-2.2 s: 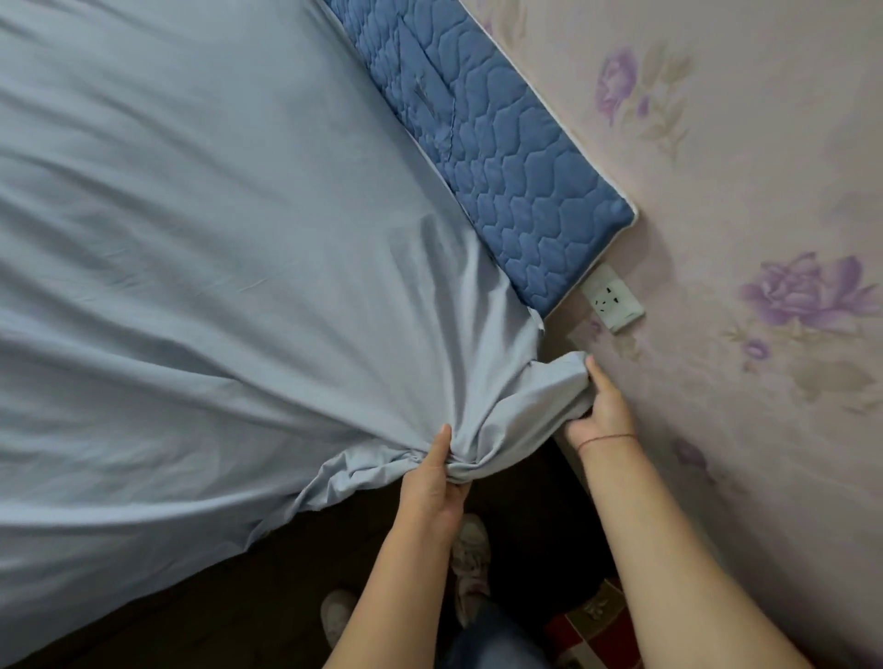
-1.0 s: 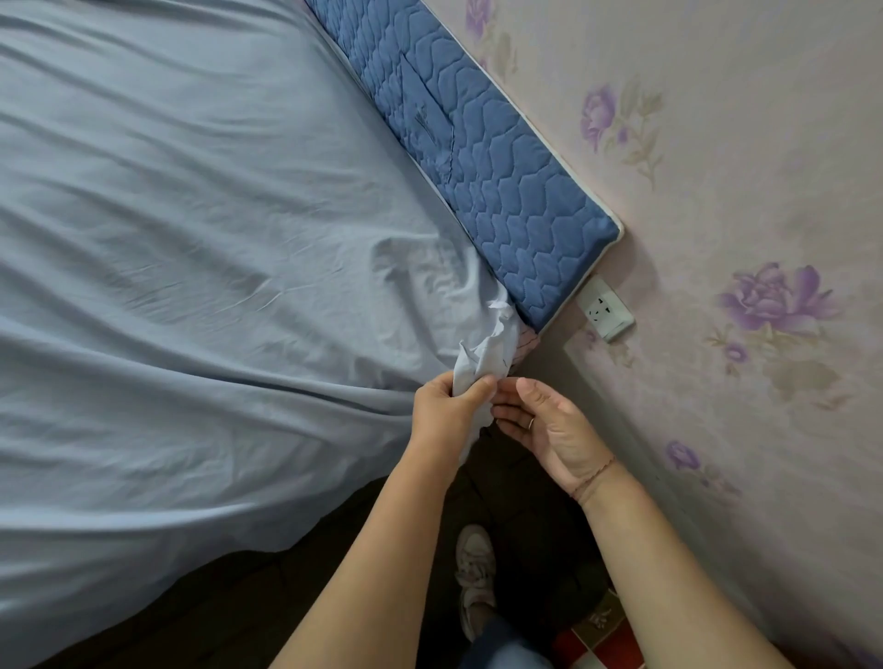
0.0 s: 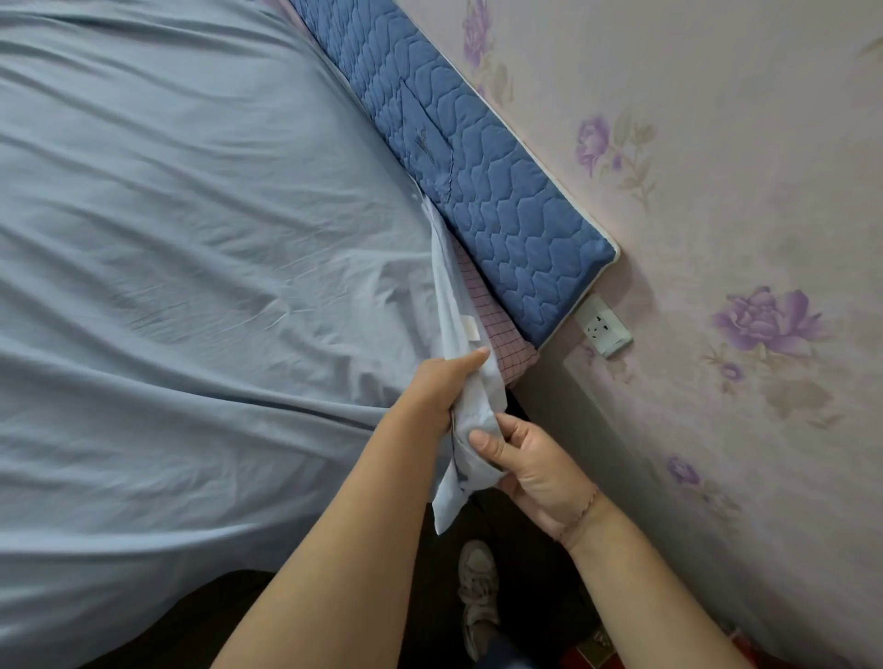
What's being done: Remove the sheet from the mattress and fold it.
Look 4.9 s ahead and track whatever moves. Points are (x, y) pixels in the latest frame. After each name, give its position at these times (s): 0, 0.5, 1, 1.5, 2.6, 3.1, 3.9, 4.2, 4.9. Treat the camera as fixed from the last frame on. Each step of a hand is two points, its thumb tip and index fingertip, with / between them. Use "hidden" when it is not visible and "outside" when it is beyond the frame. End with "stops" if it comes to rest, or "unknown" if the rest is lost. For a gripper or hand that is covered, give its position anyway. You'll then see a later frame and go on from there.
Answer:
light blue bed sheet: (200, 297) (159, 300) (85, 322) outside outside outside outside outside outside
left hand: (492, 348)/(479, 369) (397, 353)/(406, 372) (283, 385)/(297, 427) (146, 490)/(143, 468) outside outside outside outside outside
right hand: (470, 430)/(450, 420) (447, 337)/(431, 348) (315, 282)/(315, 297) (182, 307)/(168, 313) outside outside outside outside outside

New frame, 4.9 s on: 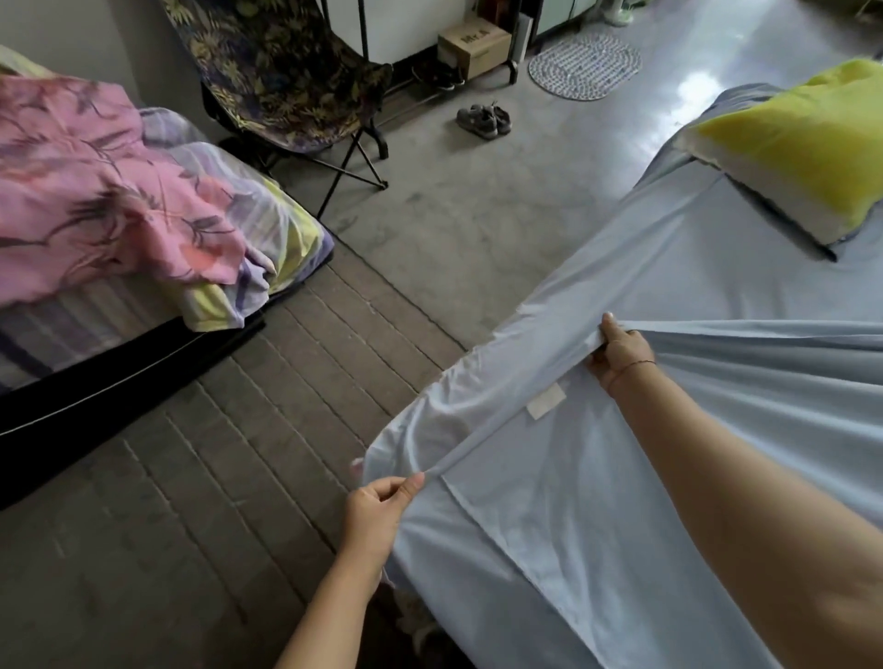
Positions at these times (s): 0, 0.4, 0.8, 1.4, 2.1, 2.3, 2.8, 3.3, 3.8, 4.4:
light blue bed sheet: (621, 441) (582, 448) (628, 387) (692, 436) (701, 460) (701, 460) (701, 460) (701, 460) (701, 460) outside
left hand: (423, 476)/(424, 493) (349, 446)/(350, 459) (345, 438)/(344, 450) (387, 413)/(383, 411) (539, 495)/(533, 476) (593, 555)/(584, 530) outside outside outside outside
right hand: (602, 314)/(599, 322) (504, 299)/(503, 309) (497, 319)/(489, 324) (518, 342)/(487, 347) (778, 622)/(735, 600) outside outside outside outside outside

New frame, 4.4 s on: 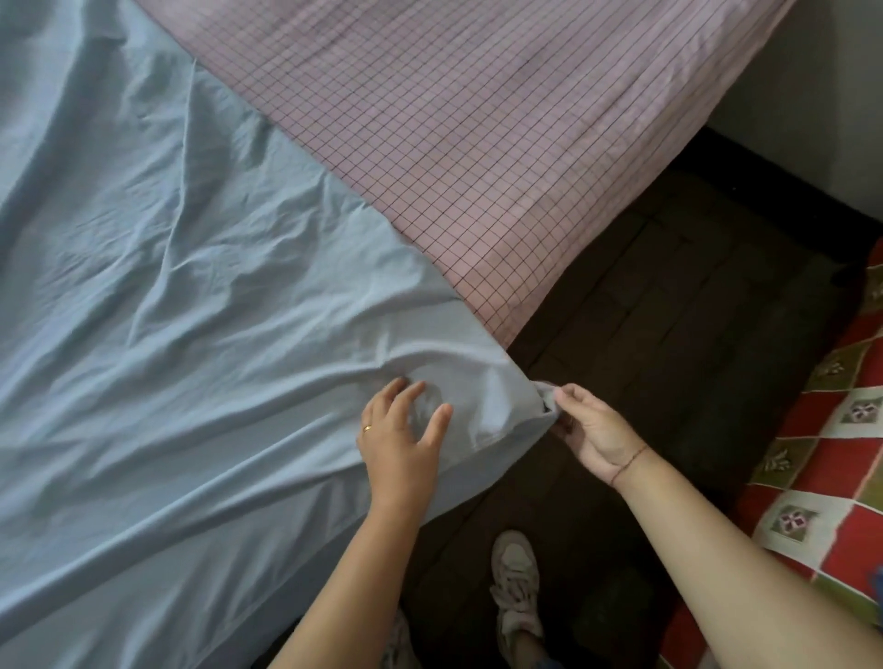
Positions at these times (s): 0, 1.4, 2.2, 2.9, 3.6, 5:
light blue bed sheet: (200, 352) outside outside outside hidden hidden
left hand: (445, 402)/(424, 379) (579, 630)/(588, 647) outside outside outside outside
right hand: (551, 390)/(543, 394) (670, 541)/(615, 510) (711, 488)/(667, 450) (626, 504)/(568, 446) outside/(463, 463) unknown

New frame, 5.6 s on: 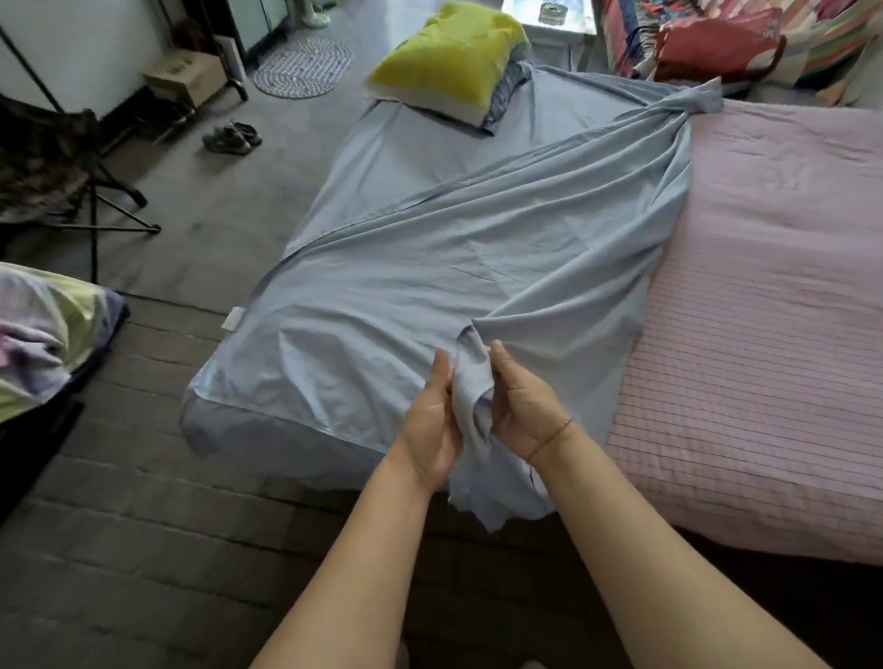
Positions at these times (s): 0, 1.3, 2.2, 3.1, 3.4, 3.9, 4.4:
light blue bed sheet: (441, 283) (419, 255) (334, 235) (356, 256) (491, 281) stops
left hand: (446, 350)/(505, 364) (351, 334)/(367, 346) (174, 364)/(189, 365) (182, 402)/(191, 409) (151, 345)/(163, 356) (150, 248)/(167, 258) (130, 190)/(143, 201)
right hand: (490, 344)/(454, 353) (464, 262)/(472, 267) (281, 248)/(283, 254) (255, 272)/(250, 286) (264, 265)/(258, 280) (276, 230)/(282, 237) (264, 206)/(269, 211)

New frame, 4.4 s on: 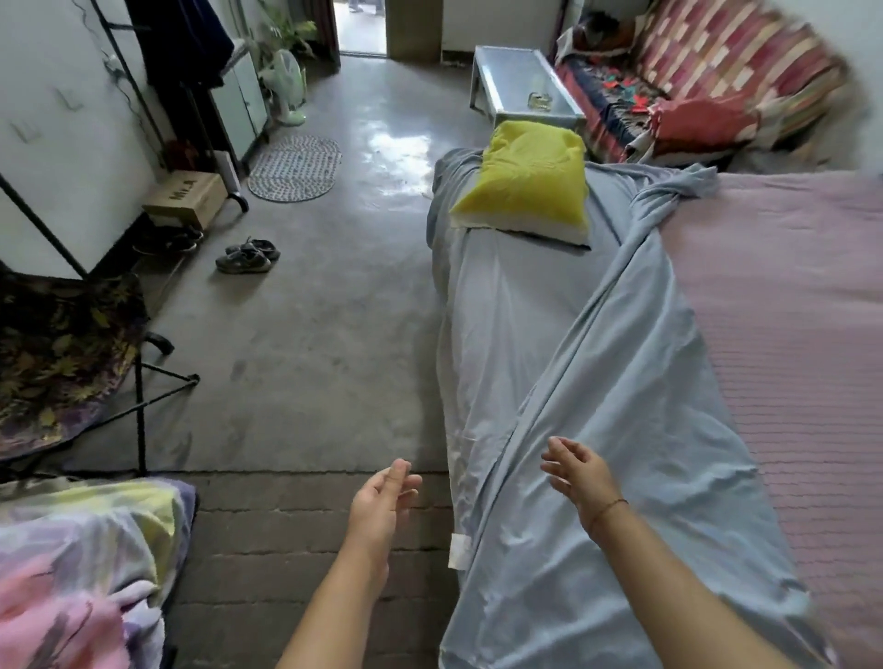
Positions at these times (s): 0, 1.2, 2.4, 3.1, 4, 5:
left hand: (403, 463)/(415, 470) (392, 162)/(396, 171) (514, 84)/(515, 95) (557, 90)/(558, 101) (567, 90)/(564, 97) (576, 138)/(581, 155)
right hand: (548, 441)/(547, 442) (477, 198)/(482, 200) (548, 152)/(552, 161) (537, 142)/(540, 160) (510, 119)/(505, 136) (513, 138)/(494, 160)

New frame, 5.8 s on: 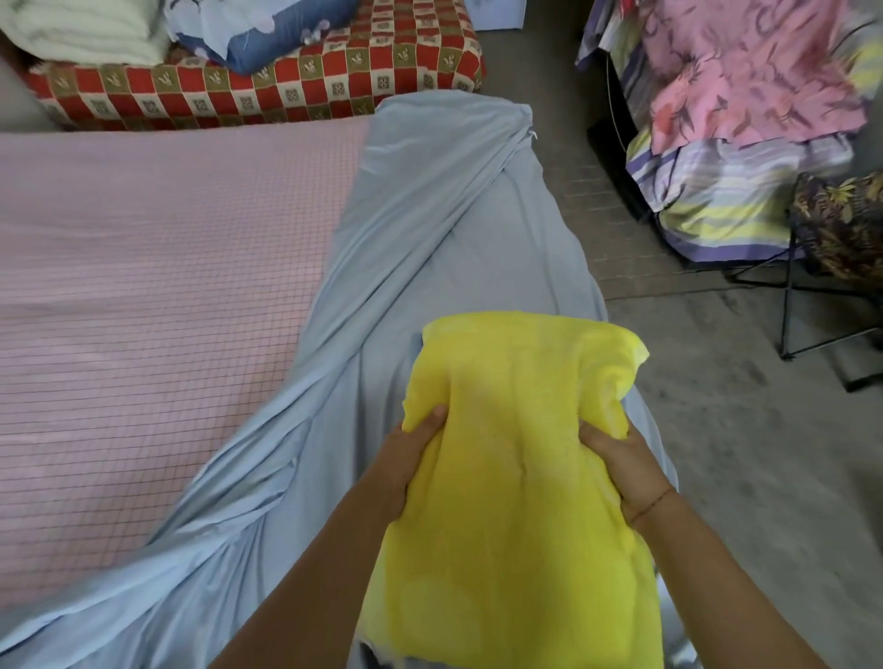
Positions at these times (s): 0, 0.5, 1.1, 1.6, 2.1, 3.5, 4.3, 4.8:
yellow pillow: (513, 483) (352, 442) (192, 410) (194, 408) (216, 424) (169, 401) stops
blue and white checked pillow: (554, 416) (554, 416) (554, 416) (554, 416) (554, 416) (521, 513) (415, 403) (202, 364)
left hand: (451, 402)/(444, 415) (180, 376)/(220, 385) outside/(5, 353) outside/(24, 347) (41, 361)/(27, 360) (450, 488)/(427, 478) (256, 374)/(250, 371) outside
right hand: (573, 423)/(571, 392) (301, 387)/(348, 355) (49, 338)/(133, 325) (77, 327)/(135, 319) (139, 353)/(180, 330) (558, 496)/(577, 495) (376, 375)/(391, 356) (80, 314)/(113, 303)

